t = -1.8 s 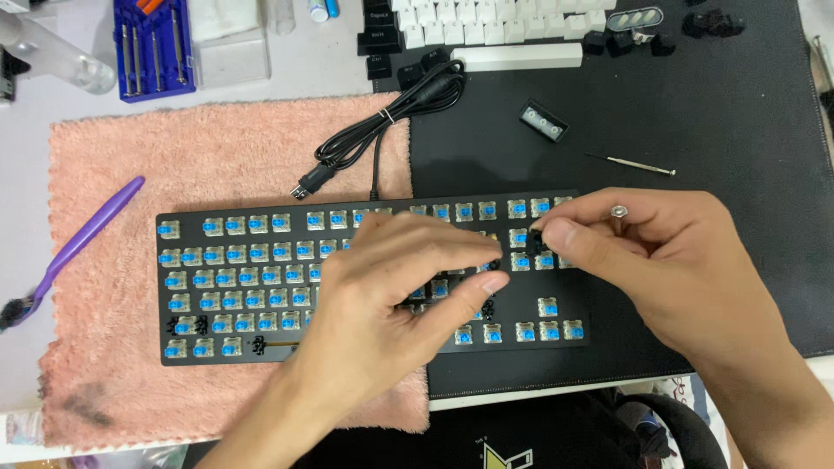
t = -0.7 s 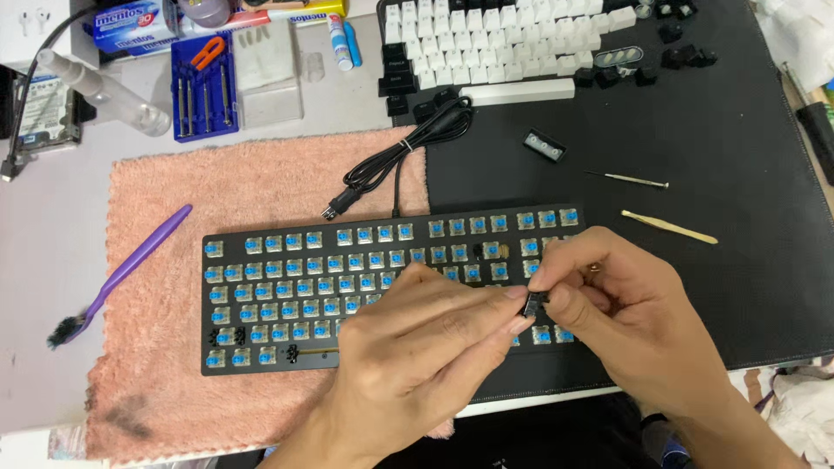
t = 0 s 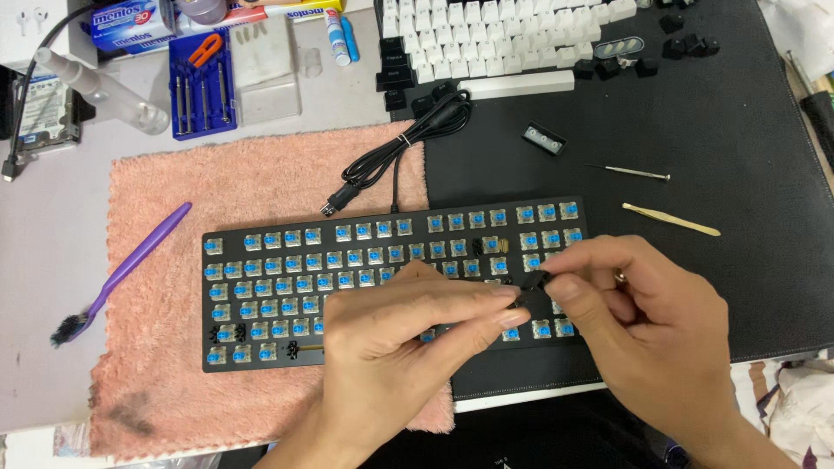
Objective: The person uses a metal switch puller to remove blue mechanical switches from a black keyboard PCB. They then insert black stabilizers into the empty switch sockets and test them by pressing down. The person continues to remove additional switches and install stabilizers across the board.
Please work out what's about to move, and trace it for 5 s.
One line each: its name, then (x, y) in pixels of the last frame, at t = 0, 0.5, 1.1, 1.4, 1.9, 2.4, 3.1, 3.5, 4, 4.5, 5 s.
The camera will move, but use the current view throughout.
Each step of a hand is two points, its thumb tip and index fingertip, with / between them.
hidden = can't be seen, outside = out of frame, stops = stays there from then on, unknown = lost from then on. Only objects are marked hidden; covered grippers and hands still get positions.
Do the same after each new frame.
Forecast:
black stabilizer housing: (530, 285) (535, 297) (543, 306) (538, 311) (531, 317) (532, 320) (511, 265) (502, 286) (499, 290) (496, 296) (493, 301)
silver precision screwdriver with dark tip: (620, 278) (628, 307) hidden hidden hidden hidden hidden hidden (626, 305) (644, 297) (638, 298)
left hand: (515, 327)/(508, 304) (516, 316)/(515, 291) (516, 320)/(522, 301) (513, 321)/(520, 306) (507, 327)/(518, 315) (514, 329)/(520, 316) (500, 290)/(503, 264) (495, 293)/(500, 285) (469, 316)/(472, 279) (463, 314)/(464, 306) (488, 327)/(501, 284)
right hand: (561, 277)/(550, 266) (540, 292)/(557, 288) (532, 301)/(543, 288) (524, 314)/(545, 294) (530, 308)/(540, 296) (523, 320)/(542, 301) (526, 279)/(522, 262) (520, 284)/(512, 270) (545, 271)/(545, 271) (558, 270)/(561, 266) (554, 287)/(561, 275)

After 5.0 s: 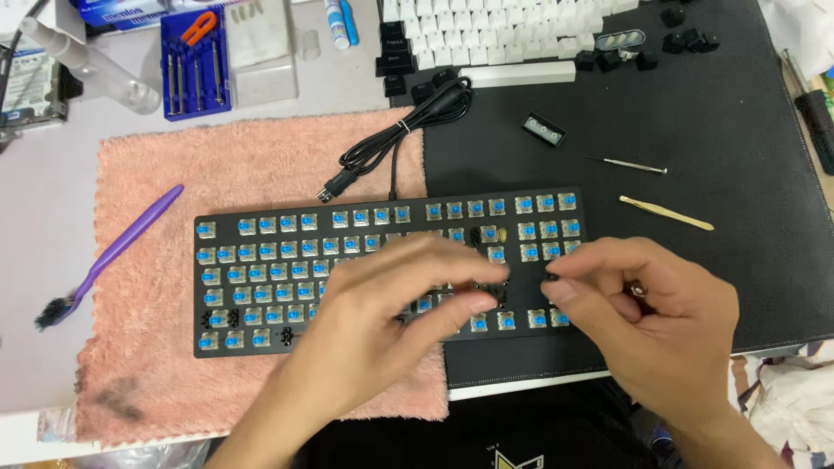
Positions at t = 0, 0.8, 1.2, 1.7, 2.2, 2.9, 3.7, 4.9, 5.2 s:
black stabilizer housing: (496, 289) (511, 303) (514, 303) (512, 299) (510, 298) (508, 314) (516, 293) (522, 310) (526, 328)
small black stabilizer stem: (551, 275) (524, 300) hidden hidden hidden hidden hidden hidden hidden
silver precision screwdriver with dark tip: (637, 289) (610, 316) (605, 312) (614, 329) (614, 324) (614, 316) hidden hidden hidden
left hand: (491, 314)/(505, 271) (504, 323)/(503, 279) (507, 327)/(505, 286) (502, 328)/(509, 281) (502, 327)/(517, 282) (502, 325)/(520, 301) (514, 316)/(515, 278) (501, 306)/(523, 316) (503, 325)/(531, 328)
right hand: (554, 278)/(561, 266) (532, 299)/(534, 291) (531, 302)/(536, 296) (533, 304)/(536, 302) (533, 296)/(530, 297) (522, 321)/(528, 312) (532, 302)/(532, 284) (555, 302)/(539, 292) (561, 317)/(541, 309)

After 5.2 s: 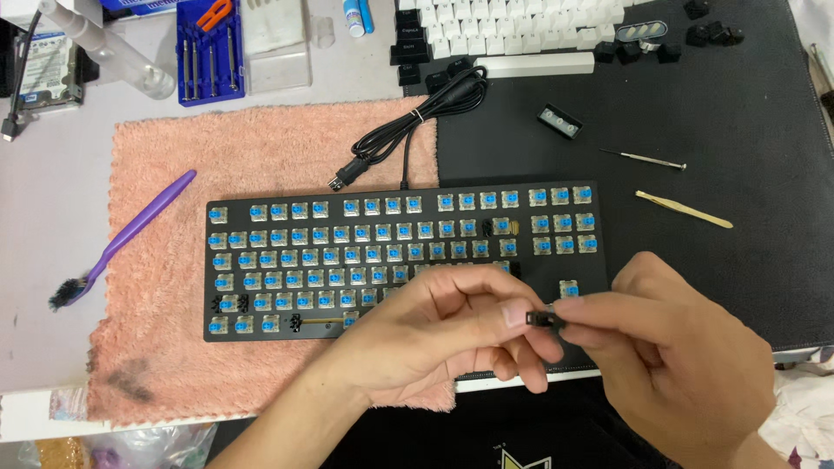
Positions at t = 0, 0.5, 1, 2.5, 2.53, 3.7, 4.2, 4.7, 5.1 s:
black stabilizer housing: (542, 319) (536, 308) (501, 233) (518, 217) (518, 217) (532, 201) (519, 210) (507, 206) (503, 211)
silver precision screwdriver with dark tip: hidden hidden (660, 258) (568, 187) (568, 188) hidden hidden hidden (539, 177)
left hand: (521, 315)/(549, 319) (521, 301)/(529, 309) (483, 237)/(486, 230) (507, 224)/(497, 218) (507, 223)/(497, 218) (500, 219)/(499, 206) (507, 216)/(505, 205) (493, 216)/(498, 199) (477, 232)/(491, 198)
right hand: (577, 310)/(557, 301) (610, 293)/(598, 268) (725, 225)/(729, 167) (529, 202)/(504, 218) (529, 205)/(504, 218) (541, 204)/(531, 192) (545, 195)/(536, 210) (557, 204)/(519, 193) (564, 196)/(503, 208)

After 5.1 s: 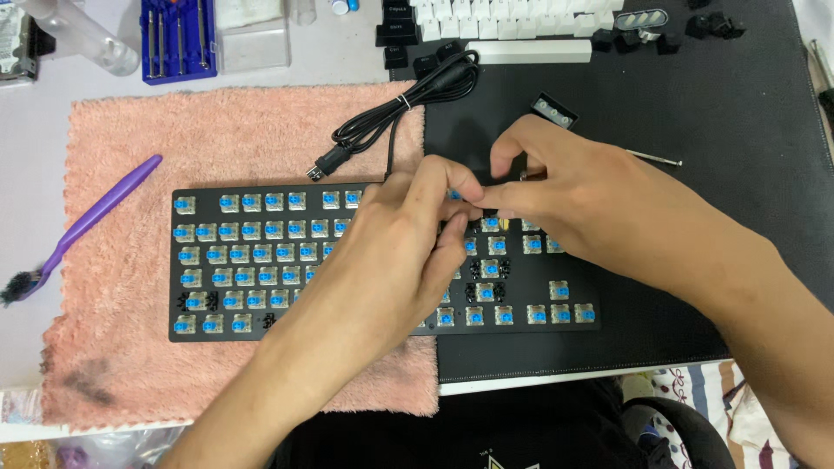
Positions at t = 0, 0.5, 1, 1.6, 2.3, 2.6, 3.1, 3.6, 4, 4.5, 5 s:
black stabilizer housing: (487, 211) (486, 206) (479, 210) (483, 206) (513, 225) (499, 225) (498, 244) (495, 243) (497, 245) (484, 238) (504, 256)
small black stabilizer stem: hidden hidden hidden hidden (563, 225) (650, 257) (598, 252) (554, 248) (547, 246) (538, 242) (516, 256)
silver precision screwdriver with dark tip: (526, 175) (565, 152) (608, 126) (611, 123) (636, 238) (644, 246) (656, 259) (643, 249) (639, 256) (634, 265) hidden
left hand: (459, 234)/(474, 197) (463, 237)/(474, 194) (449, 240)/(478, 184) (461, 228)/(476, 165) (513, 265)/(477, 182) (487, 254)/(446, 163) (488, 275)/(469, 170) (489, 270)/(465, 188) (496, 274)/(478, 198) (490, 251)/(480, 197) (503, 268)/(505, 219)
right hand: (552, 196)/(487, 207) (564, 196)/(533, 211) (510, 215)/(495, 208) (510, 215)/(502, 204) (565, 220)/(566, 218) (655, 274)/(627, 273) (602, 229)/(577, 236) (553, 253)/(564, 215) (549, 251)/(532, 237) (540, 244)/(548, 229) (524, 261)/(526, 257)

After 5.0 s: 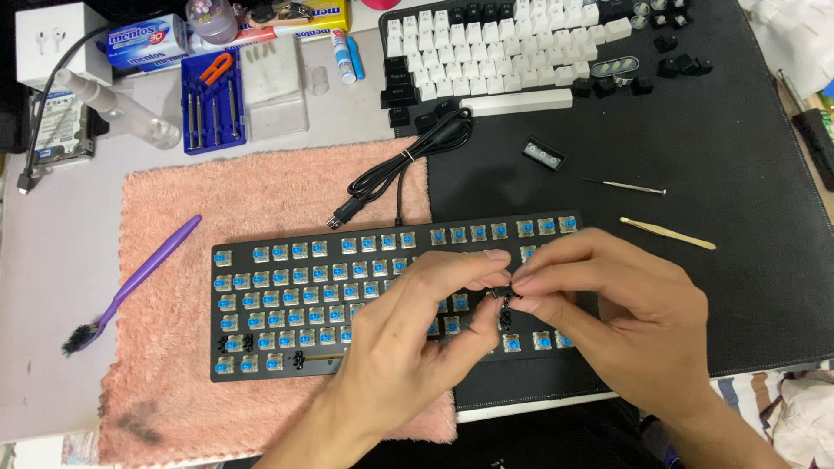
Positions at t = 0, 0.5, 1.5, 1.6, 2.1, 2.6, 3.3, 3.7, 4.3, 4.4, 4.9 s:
black stabilizer housing: (500, 292) (500, 295) (517, 303) (520, 303) (518, 297) (516, 293) (526, 245) (514, 239) (503, 253) stops
silver precision screwdriver with dark tip: hidden hidden hidden hidden hidden hidden (679, 215) (653, 192) (624, 196) (622, 195) (593, 167)
left hand: (500, 303)/(496, 264) (502, 308)/(482, 251) (507, 322)/(507, 292) (506, 317)/(510, 292) (505, 316)/(500, 295) (505, 315)/(494, 302) (498, 334)/(474, 238) (491, 370)/(467, 249) stops
right hand: (520, 295)/(521, 292) (518, 301)/(517, 295) (530, 302)/(525, 290) (534, 300)/(530, 291) (516, 313)/(541, 292) (528, 299)/(540, 298) (541, 252)/(548, 248) (528, 237)/(541, 245) (517, 248)/(524, 254) (514, 250)/(527, 255) (514, 249)/(537, 250)

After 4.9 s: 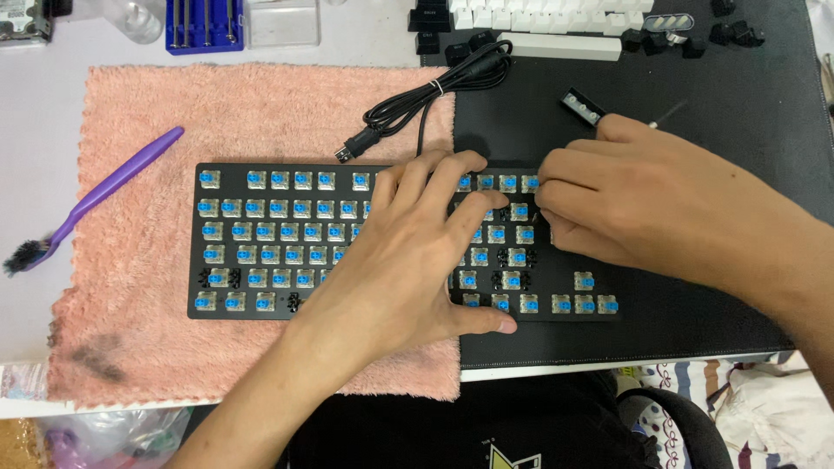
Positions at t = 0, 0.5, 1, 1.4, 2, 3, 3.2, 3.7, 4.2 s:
silver precision screwdriver with dark tip: (657, 122) (624, 135) (634, 134) (639, 136) (648, 139) (664, 144) (668, 145) (655, 152) (595, 218)
left hand: (512, 333)/(500, 199) (510, 333)/(498, 199) (511, 330)/(501, 200) (511, 330)/(502, 199) (514, 330)/(505, 199) (519, 330)/(510, 202) (521, 331)/(512, 202) (517, 329)/(513, 199) (519, 330)/(521, 197)
right hand: (547, 208)/(573, 211) (536, 227)/(566, 225) (557, 219)/(548, 216) (563, 222)/(553, 208) (559, 225)/(533, 211) (570, 223)/(547, 203) (570, 223)/(546, 203) (560, 227)/(548, 214) (556, 221)/(552, 215)

